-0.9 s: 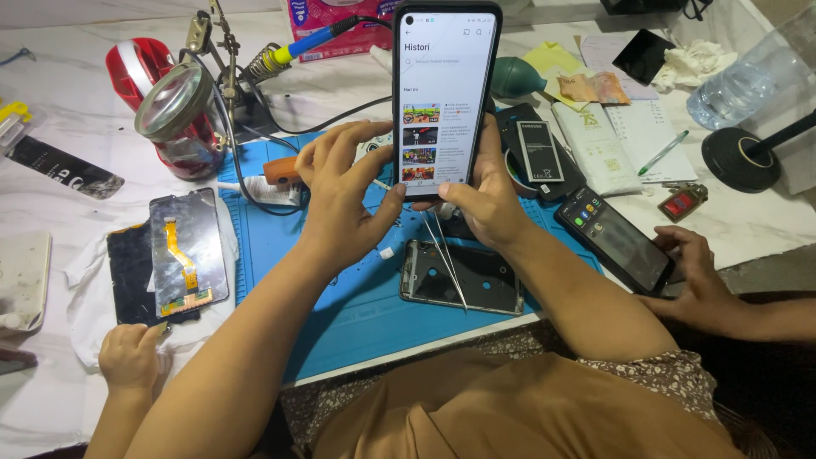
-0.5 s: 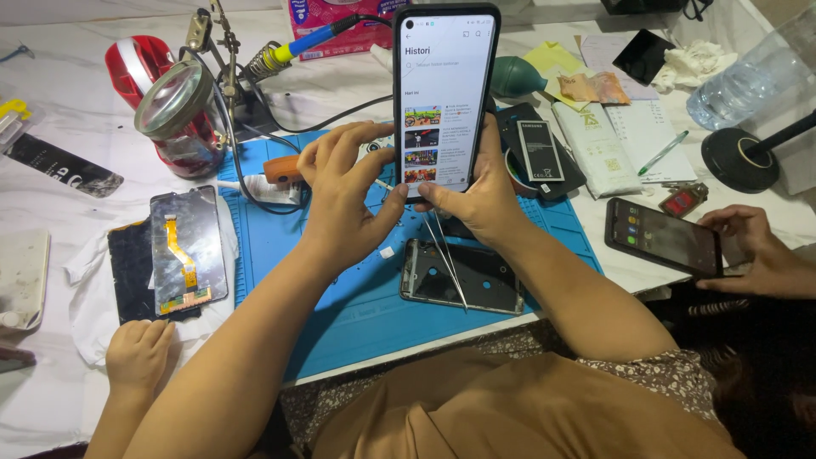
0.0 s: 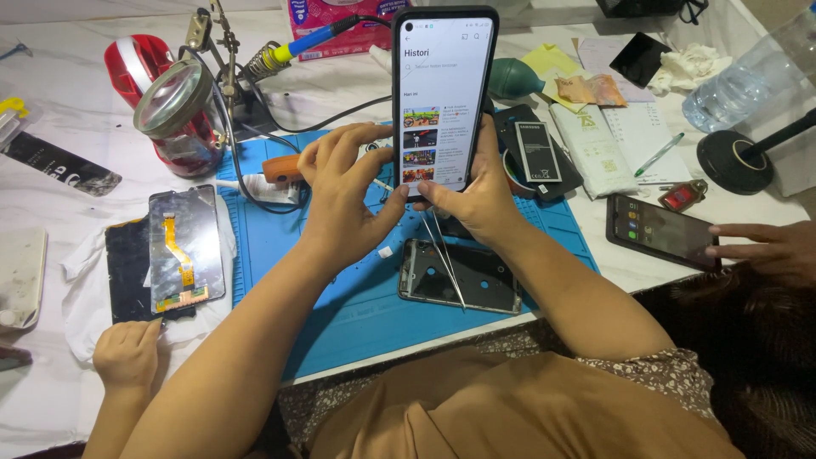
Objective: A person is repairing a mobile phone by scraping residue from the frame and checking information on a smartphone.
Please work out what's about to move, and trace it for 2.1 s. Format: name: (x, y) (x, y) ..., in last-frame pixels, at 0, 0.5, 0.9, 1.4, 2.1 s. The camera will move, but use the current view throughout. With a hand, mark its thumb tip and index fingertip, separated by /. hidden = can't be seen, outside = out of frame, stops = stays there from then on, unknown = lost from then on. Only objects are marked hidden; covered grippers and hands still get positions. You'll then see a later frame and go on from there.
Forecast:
left hand: (405, 184)/(398, 161) (404, 182)/(397, 158) (405, 187)/(399, 158) (392, 173)/(401, 158) (394, 173)/(409, 154)
right hand: (421, 187)/(451, 122) (439, 183)/(452, 122) (441, 182)/(449, 119) (422, 191)/(447, 117) (421, 190)/(450, 121)

